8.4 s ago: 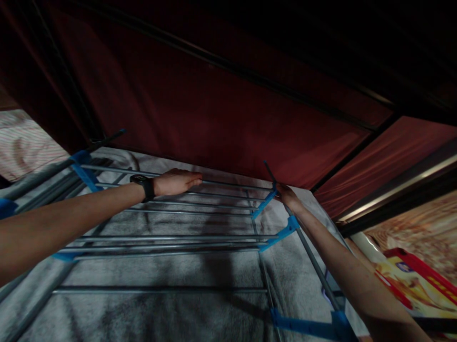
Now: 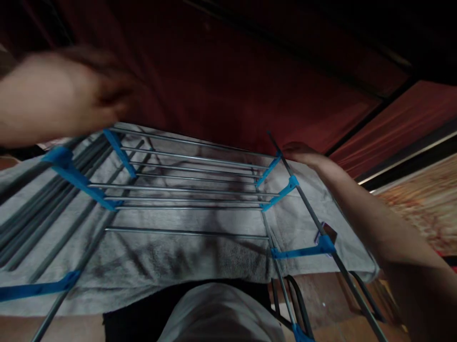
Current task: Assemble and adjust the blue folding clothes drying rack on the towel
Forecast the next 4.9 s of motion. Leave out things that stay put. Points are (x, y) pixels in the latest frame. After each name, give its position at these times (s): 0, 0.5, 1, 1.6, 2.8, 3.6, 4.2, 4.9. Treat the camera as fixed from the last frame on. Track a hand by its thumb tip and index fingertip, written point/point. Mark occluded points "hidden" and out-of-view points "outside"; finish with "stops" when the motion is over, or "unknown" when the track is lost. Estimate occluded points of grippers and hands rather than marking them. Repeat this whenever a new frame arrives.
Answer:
metal rack with blue plastic brackets: (193, 195) (193, 195) (194, 197) (195, 189) (195, 186) (195, 182) (202, 183) (210, 187)
silver metal rod: (187, 233) (199, 232) (202, 234) (189, 235) (187, 206) (183, 186) (192, 191) (209, 183)
right hand: (282, 153)/(280, 152) (234, 146)/(231, 143) (252, 209)/(247, 201) (281, 205)/(277, 194) (280, 197)/(288, 187) (280, 198)/(289, 187) (257, 196)/(258, 183) (255, 189)/(254, 181)

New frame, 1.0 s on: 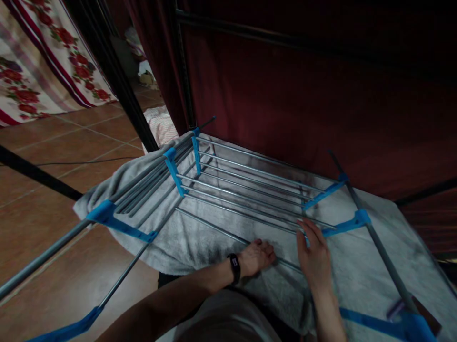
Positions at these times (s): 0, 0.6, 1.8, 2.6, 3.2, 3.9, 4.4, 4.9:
metal rack with blue plastic brackets: (243, 201) (247, 194) (246, 191) (246, 187) (253, 190) (259, 196) (256, 193) (251, 190)
silver metal rod: (239, 238) (230, 235) (235, 207) (235, 189) (242, 195) (258, 191) stops
left hand: (270, 258)/(271, 258) (267, 235)/(284, 226) (290, 217)/(307, 210) (299, 207)/(309, 206) (309, 215)/(311, 212) (248, 149)/(255, 139) (187, 146)/(186, 151) (191, 149)/(187, 156)
right hand: (302, 233)/(297, 222) (345, 241)/(341, 225) (343, 231)/(357, 221) (342, 231)/(359, 222) (311, 219)/(316, 205) (310, 211)/(310, 201) (310, 211)/(310, 201) (298, 208)/(300, 193)

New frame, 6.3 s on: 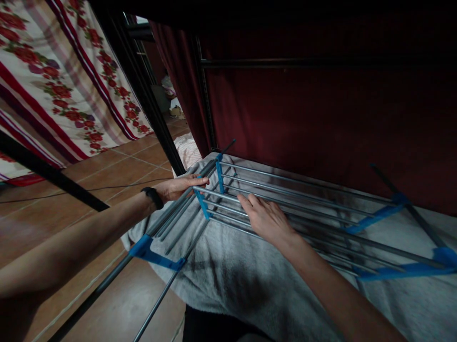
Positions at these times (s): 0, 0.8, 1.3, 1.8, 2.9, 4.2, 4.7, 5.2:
metal rack with blue plastic brackets: (286, 219) (287, 219) (290, 220) (292, 220) (277, 223) (267, 215) (263, 216) (267, 215)
silver metal rod: (293, 219) (294, 219) (296, 220) (297, 219) (272, 209) (260, 210) stops
left hand: (211, 183)/(207, 184) (205, 185)/(206, 183) (207, 188)/(210, 183) (206, 189)/(208, 183) (212, 180)/(205, 175) (280, 179)/(278, 176) unknown
right hand: (252, 209)/(239, 198) (255, 207)/(241, 196) (255, 209)/(240, 198) (256, 208)/(239, 199) (245, 203)/(242, 195) (398, 190)/(389, 194) stops

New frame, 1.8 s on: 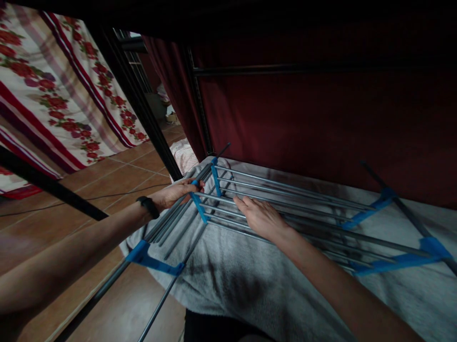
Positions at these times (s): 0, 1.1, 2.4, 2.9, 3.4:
metal rack with blue plastic brackets: (286, 219) (271, 222) (263, 215) stops
silver metal rod: (291, 218) (267, 209) (256, 211) stops
left hand: (201, 192)/(203, 186) (206, 183)/(201, 179) (274, 179)/(271, 176) unknown
right hand: (250, 209)/(234, 200) (239, 204)/(237, 197) (385, 185)/(378, 188) stops

